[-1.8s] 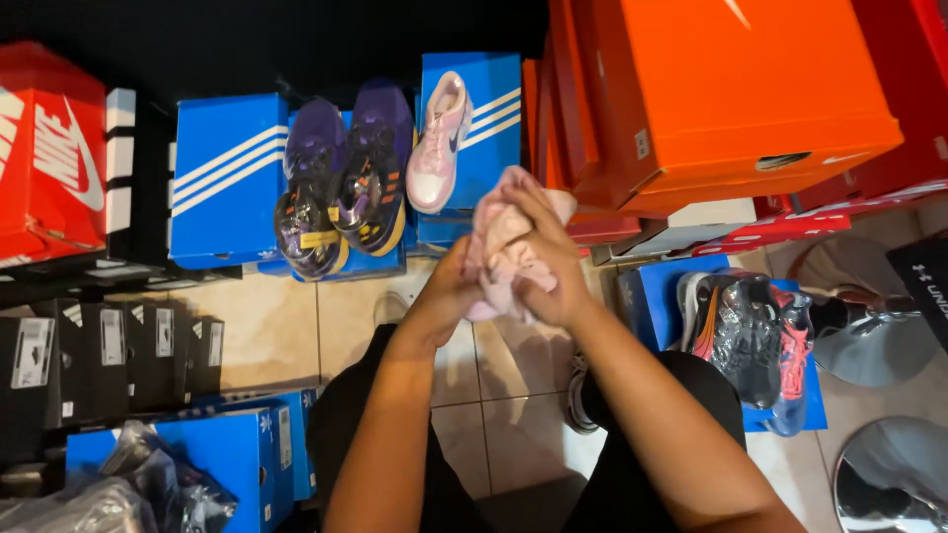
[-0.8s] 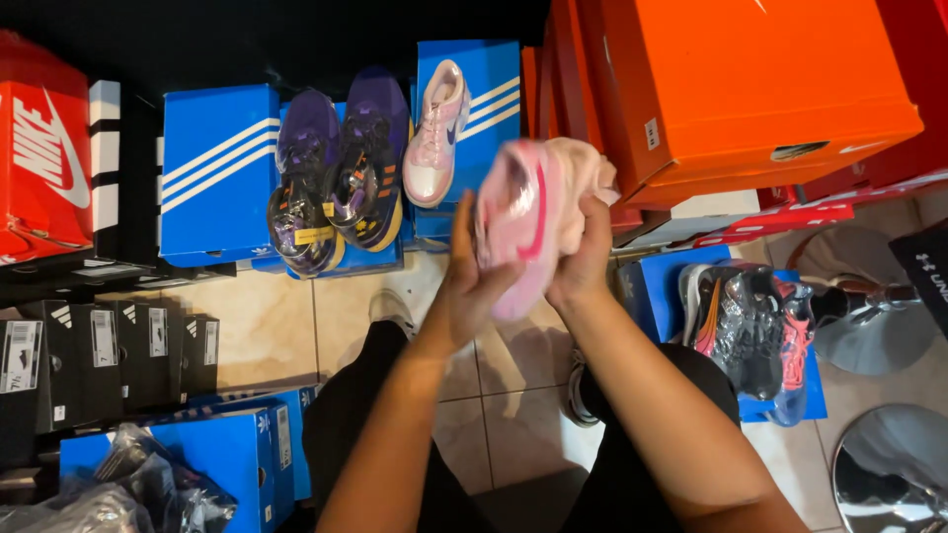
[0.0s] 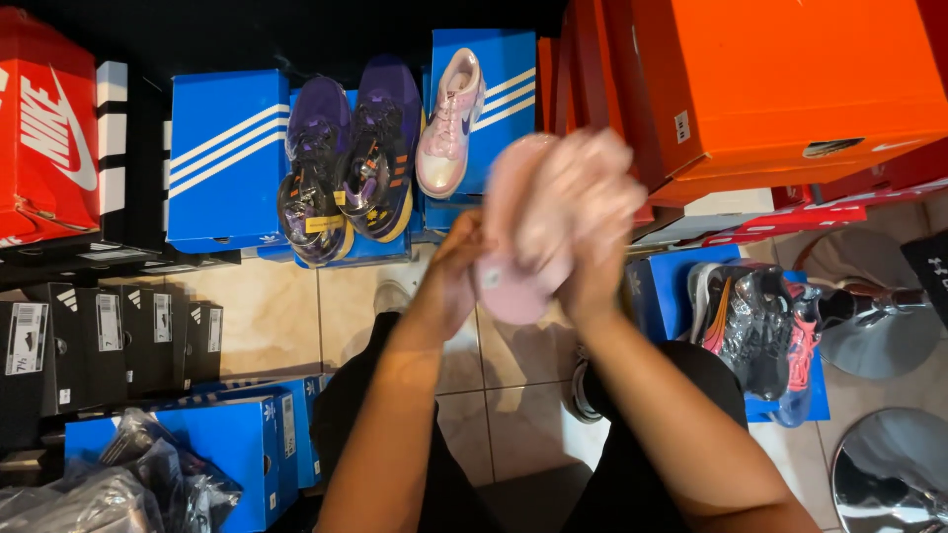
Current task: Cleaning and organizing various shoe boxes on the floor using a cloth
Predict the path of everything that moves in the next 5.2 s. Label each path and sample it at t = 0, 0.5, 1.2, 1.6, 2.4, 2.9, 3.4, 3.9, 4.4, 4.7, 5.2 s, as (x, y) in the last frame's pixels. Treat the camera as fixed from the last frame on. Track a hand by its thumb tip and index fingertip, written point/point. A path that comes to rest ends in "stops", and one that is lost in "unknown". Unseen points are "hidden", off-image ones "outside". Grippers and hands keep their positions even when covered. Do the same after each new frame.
pale pink cloth: (578, 195) (581, 188) (528, 188) (530, 227) (513, 247) (519, 221) (527, 217) (523, 197) (487, 213) (530, 190) (536, 210)
pink sneaker with bright pink swoosh: (518, 234) (513, 260) (548, 251) (497, 208) (560, 178) outside (833, 28) stops
pink and white sneaker with dark swoosh: (450, 123) (450, 123) (450, 123) (450, 123) (450, 123) (450, 123) (450, 123) (453, 160) (476, 174) (497, 247) (481, 234)
left hand: (482, 236)/(486, 210) (488, 229)/(497, 259) (526, 261)/(558, 245) (500, 240)/(442, 159) (483, 267)/(501, 113) outside (505, 32)/(494, 11) (475, 199)/(435, 148) (502, 258)/(480, 213) (501, 265)/(467, 196) (443, 232)/(441, 193)
right hand: (576, 228)/(584, 187) (602, 213)/(579, 213) (560, 246)/(544, 205) (549, 246)/(564, 210) (539, 230)/(536, 198) (539, 239)/(539, 206) (551, 228)/(547, 203) (529, 229)/(542, 194) (499, 266)/(498, 249) (521, 245)/(521, 239) (524, 259)/(515, 236)

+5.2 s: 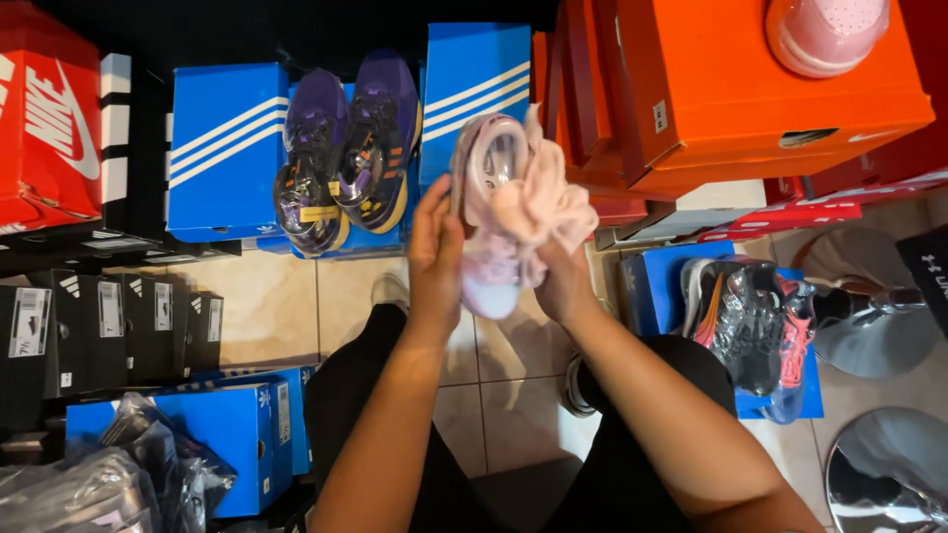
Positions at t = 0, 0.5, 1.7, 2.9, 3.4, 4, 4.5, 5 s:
pale pink cloth: (545, 200) (518, 234) (549, 213) (510, 228) (502, 223) (545, 370) (615, 502) (663, 498)
pink and white sneaker with dark swoosh: (490, 219) (489, 183) (486, 158) (744, 9) (744, 9) (744, 9) hidden hidden
small blue Adidas shoe box: (474, 98) (474, 98) (474, 98) (474, 98) (469, 125) (478, 271) outside (608, 521)
left hand: (453, 218)/(452, 182) (480, 239)/(449, 182) (530, 208)/(446, 143) (455, 162)/(422, 163) (453, 194)/(428, 203) (428, 308)/(400, 291) outside/(512, 460) (488, 518)/(488, 450)
right hand: (532, 247)/(524, 225) (479, 289)/(522, 217) (561, 221)/(553, 181) (516, 220)/(524, 201) (502, 212)/(517, 189) (553, 392)/(550, 343) outside/(595, 521) outside/(626, 527)

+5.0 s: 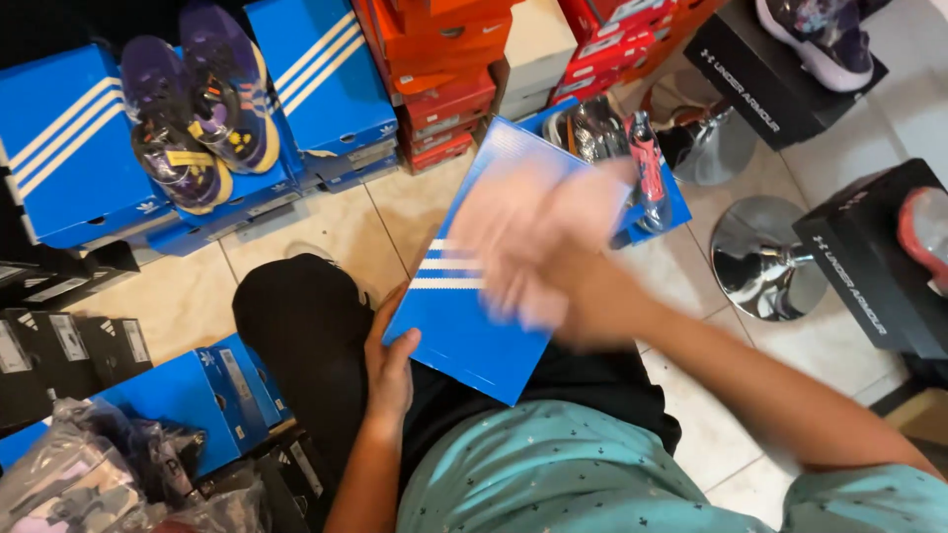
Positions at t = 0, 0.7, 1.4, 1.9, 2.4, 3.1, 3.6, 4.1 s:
pale pink cloth: (530, 234) (500, 227) (508, 262) (521, 303) (513, 306) (776, 255) (771, 227) (486, 183)
small blue Adidas shoe box: (496, 266) (540, 268) (515, 257) (485, 224) (502, 225) (614, 291) (638, 285) (591, 241)
left hand: (419, 327)/(408, 287) (491, 363)/(440, 288) (427, 326)/(417, 281) (387, 300)/(416, 290) (388, 300)/(418, 288) (480, 369)/(451, 234) (503, 346)/(512, 283) (435, 245)/(426, 194)
right hand: (540, 310)/(514, 271) (490, 291)/(472, 258) (532, 317)/(521, 298) (535, 353)/(506, 339) (544, 364)/(516, 348) (789, 262)/(746, 250) (787, 235)/(749, 199) (522, 258)/(496, 214)

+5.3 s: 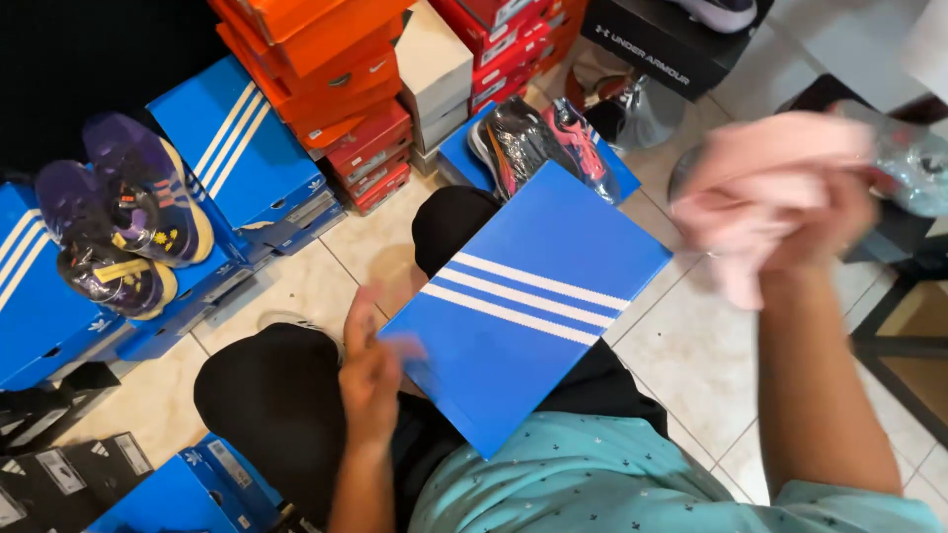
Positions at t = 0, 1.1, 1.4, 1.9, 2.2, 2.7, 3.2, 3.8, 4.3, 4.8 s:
pale pink cloth: (763, 192) (625, 166) (485, 310) (395, 303) (443, 383) (340, 281) (174, 253) (200, 223) (223, 224) (226, 218)
small blue Adidas shoe box: (521, 303) (524, 313) (522, 308) (522, 304) (521, 299) (476, 306) (304, 236) (399, 280) (361, 293) (361, 293)
left hand: (406, 373)/(408, 347) (426, 330)/(415, 289) (433, 335)/(396, 285) (387, 358)/(379, 334) (437, 412)/(438, 372) (390, 327)/(355, 282) (200, 250)/(189, 257) (212, 218)/(218, 237) (234, 223)/(218, 239) (243, 228)/(210, 221)
right hand: (824, 173)/(766, 166) (688, 257)/(666, 226) (569, 238)/(557, 178) (560, 242)/(559, 186) (573, 239)/(574, 189) (578, 245)/(571, 197) (402, 184)/(397, 154) (428, 250)/(434, 220) (304, 178)/(330, 196) (301, 181)/(326, 201)

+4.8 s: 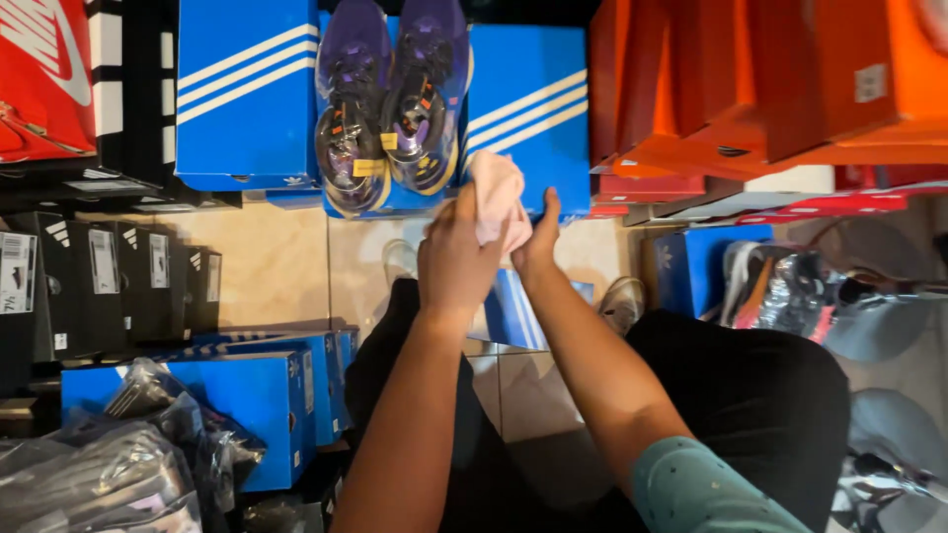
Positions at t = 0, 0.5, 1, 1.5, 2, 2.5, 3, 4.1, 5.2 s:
pale pink cloth: (498, 197) (456, 197) (425, 228) (635, 357) (752, 515) outside outside outside (788, 425)
large blue Adidas shoe box: (527, 118) (554, 261) (727, 466) outside outside outside outside outside (805, 420)
left hand: (507, 220)/(479, 187) (464, 201)/(432, 182) (429, 233)/(398, 199) (618, 419)/(626, 374) outside (666, 459)/(646, 372) (654, 470)/(644, 383) (618, 449)/(618, 375) (632, 452)/(613, 377)
right hand: (556, 178)/(544, 197) (602, 309)/(580, 320) outside/(822, 519) outside outside/(753, 513) outside outside outside (784, 407)/(808, 399)

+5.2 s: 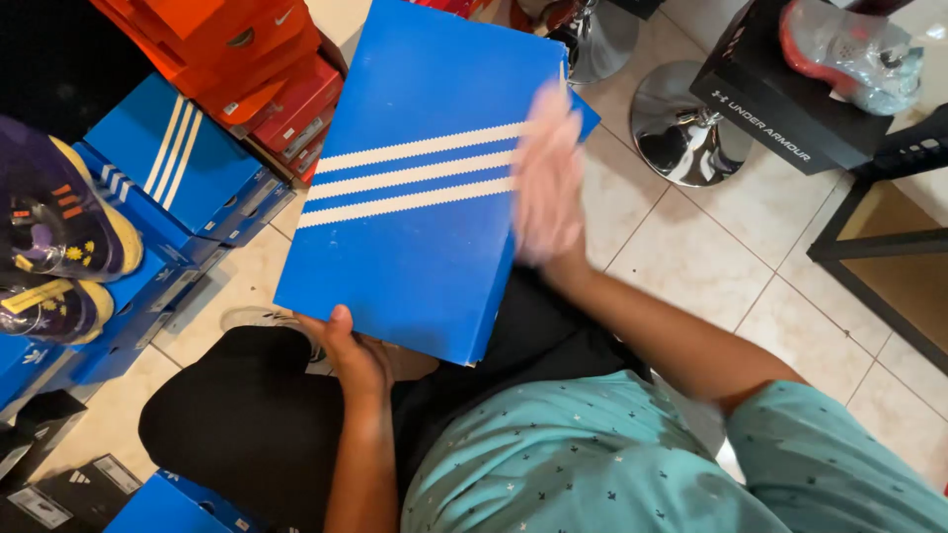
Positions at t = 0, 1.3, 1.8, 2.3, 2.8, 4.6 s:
pale pink cloth: (548, 178) (407, 228) (426, 180) (453, 361) (449, 179) (626, 287)
large blue Adidas shoe box: (430, 181) (537, 277) (547, 280) (542, 268) (501, 327) (536, 375)
left hand: (343, 314)/(311, 279) (392, 314)/(373, 249) (423, 247)/(413, 199) (420, 393)/(418, 366) (429, 229)/(449, 227) outside
right hand: (534, 170)/(541, 149) (475, 269)/(408, 209) (523, 185)/(518, 81) (522, 170)/(539, 175) (456, 223)/(478, 218) (572, 297)/(614, 282)

